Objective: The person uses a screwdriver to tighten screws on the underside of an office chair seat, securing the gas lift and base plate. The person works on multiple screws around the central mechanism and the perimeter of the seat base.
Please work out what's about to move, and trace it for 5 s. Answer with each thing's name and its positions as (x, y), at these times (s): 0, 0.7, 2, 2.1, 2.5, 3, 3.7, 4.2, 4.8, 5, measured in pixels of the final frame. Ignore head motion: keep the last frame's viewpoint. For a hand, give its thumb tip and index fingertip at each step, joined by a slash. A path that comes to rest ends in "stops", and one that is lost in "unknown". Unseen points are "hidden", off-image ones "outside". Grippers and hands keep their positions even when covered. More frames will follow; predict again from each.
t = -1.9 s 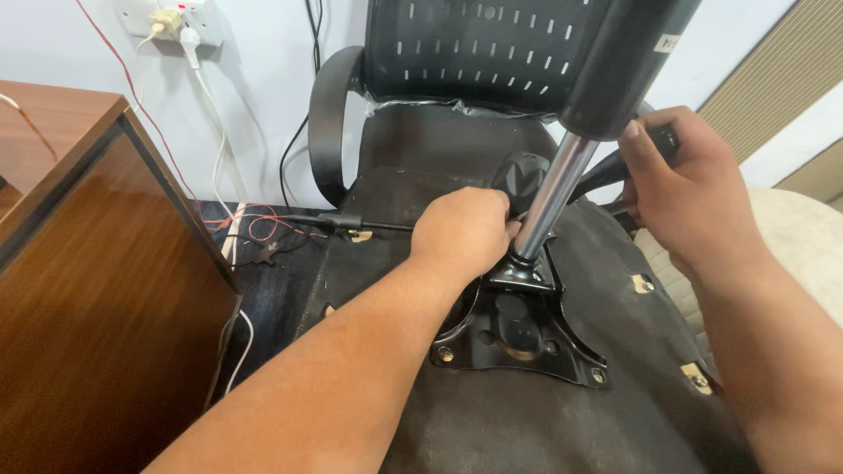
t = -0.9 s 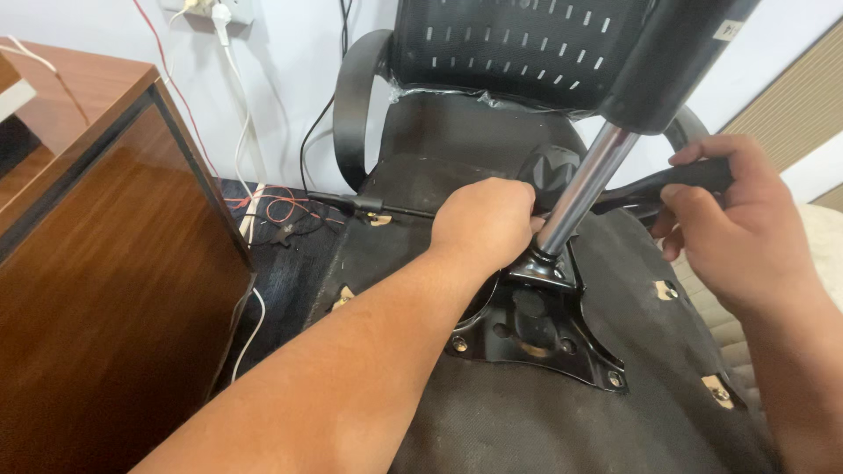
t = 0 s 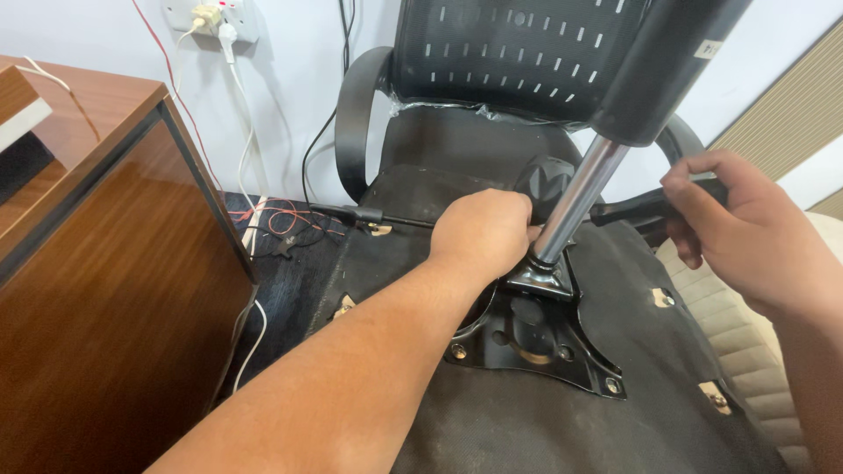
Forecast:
right hand: (668, 180)/(663, 187) (674, 190)/(669, 191) (671, 186)/(662, 189) (671, 198)/(672, 183) (675, 198)/(677, 172) (680, 179)/(662, 186) (671, 201)/(672, 178) (667, 188)/(661, 184) (679, 175)/(660, 184) (681, 187)/(670, 180)

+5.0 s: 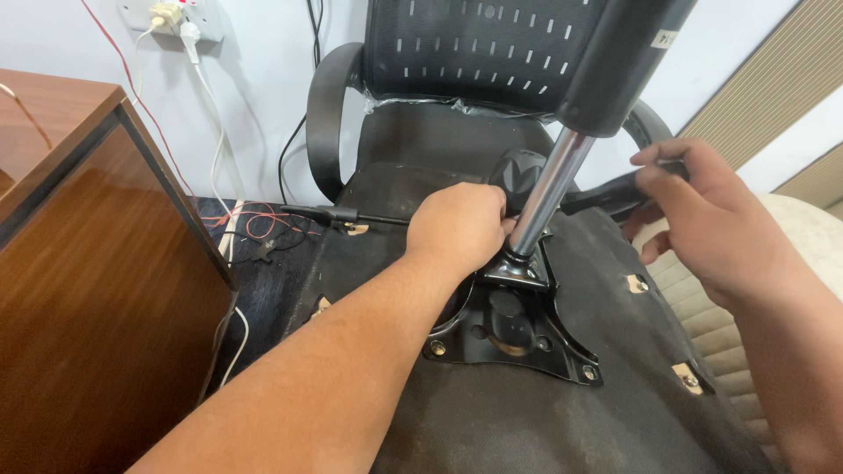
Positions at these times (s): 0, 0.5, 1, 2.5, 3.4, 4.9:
black-handled screwdriver: (597, 199) (596, 203) (601, 195) (746, 304) (740, 301) (701, 294)
left hand: (515, 223)/(495, 225) (514, 224)/(496, 224) (516, 221)/(497, 224) (534, 350)/(518, 305) (544, 358)/(558, 330) (601, 334)/(602, 328)
right hand: (651, 177)/(640, 171) (639, 173)/(630, 179) (659, 175)/(651, 162) outside (838, 257)/(813, 273) (783, 288)/(772, 263)

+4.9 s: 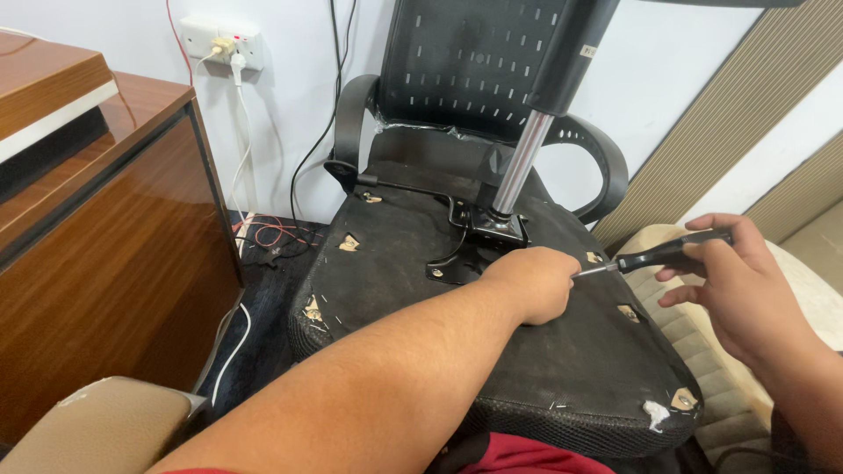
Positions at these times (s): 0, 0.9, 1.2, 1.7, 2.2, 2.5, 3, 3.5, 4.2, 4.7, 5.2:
black-handled screwdriver: (645, 258) (641, 263) (640, 263) (640, 261) (640, 266) (641, 263) (639, 265) (635, 264) (633, 263) stops
right hand: (701, 245)/(693, 231) (698, 223)/(673, 241) (697, 229)/(678, 245) (707, 249)/(689, 235) (699, 227)/(676, 242) (704, 235)/(681, 243) (693, 243)/(679, 246) (691, 249)/(681, 246) (696, 247)/(684, 228) (685, 241)/(670, 241) (673, 250)/(666, 257)

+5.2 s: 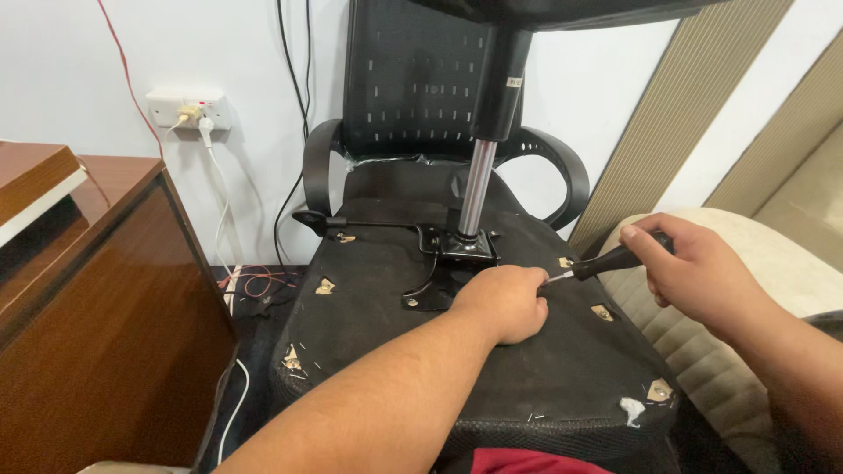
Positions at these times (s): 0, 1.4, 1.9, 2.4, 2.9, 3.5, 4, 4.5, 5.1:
right hand: (631, 242)/(629, 249) (638, 230)/(625, 244) (636, 236)/(629, 239) (626, 233)/(622, 230) (635, 232)/(629, 238) (635, 237)/(630, 244) (634, 237)/(628, 245) (644, 248)/(635, 237) (631, 235)/(621, 242)

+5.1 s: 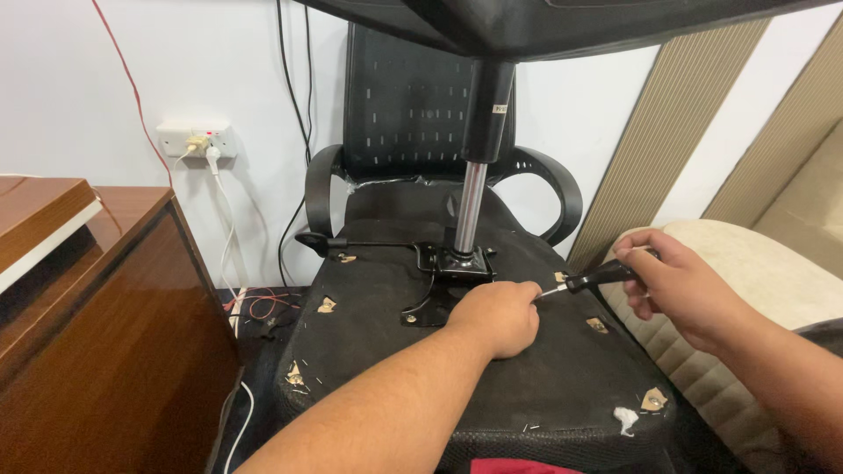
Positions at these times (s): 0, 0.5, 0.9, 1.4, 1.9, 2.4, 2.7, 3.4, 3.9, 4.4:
right hand: (623, 249)/(614, 256) (625, 253)/(620, 235) (628, 256)/(618, 241) (626, 243)/(615, 256) (615, 249)/(610, 255) (612, 252)/(612, 254) (616, 239)/(612, 251) (623, 244)/(617, 257) (629, 249)/(619, 245) (628, 231)/(612, 250)

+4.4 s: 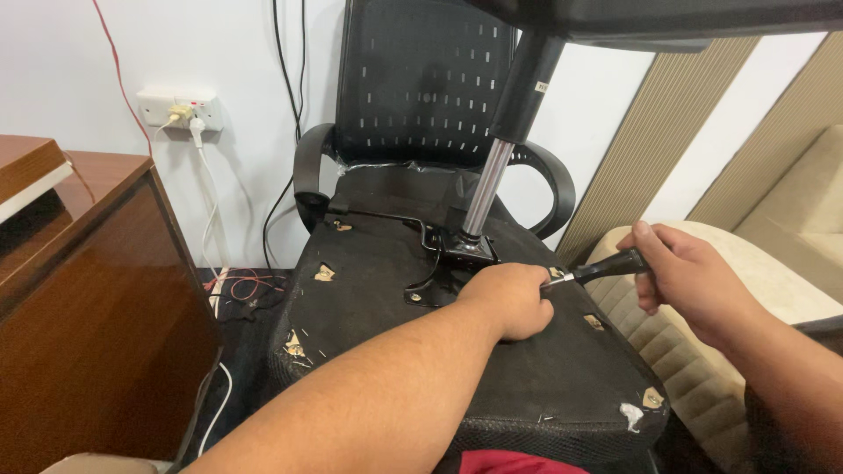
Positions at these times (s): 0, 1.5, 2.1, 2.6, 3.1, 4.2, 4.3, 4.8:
left hand: (538, 307)/(540, 300) (559, 301)/(543, 297) (550, 302)/(543, 284) (543, 301)/(542, 281) (540, 307)/(541, 288) stops
right hand: (636, 226)/(616, 244) (638, 228)/(616, 252) (643, 236)/(628, 242) (641, 243)/(630, 245) (629, 241)/(621, 263) (633, 251)/(625, 235) (635, 244)/(624, 244) (632, 237)/(612, 255)

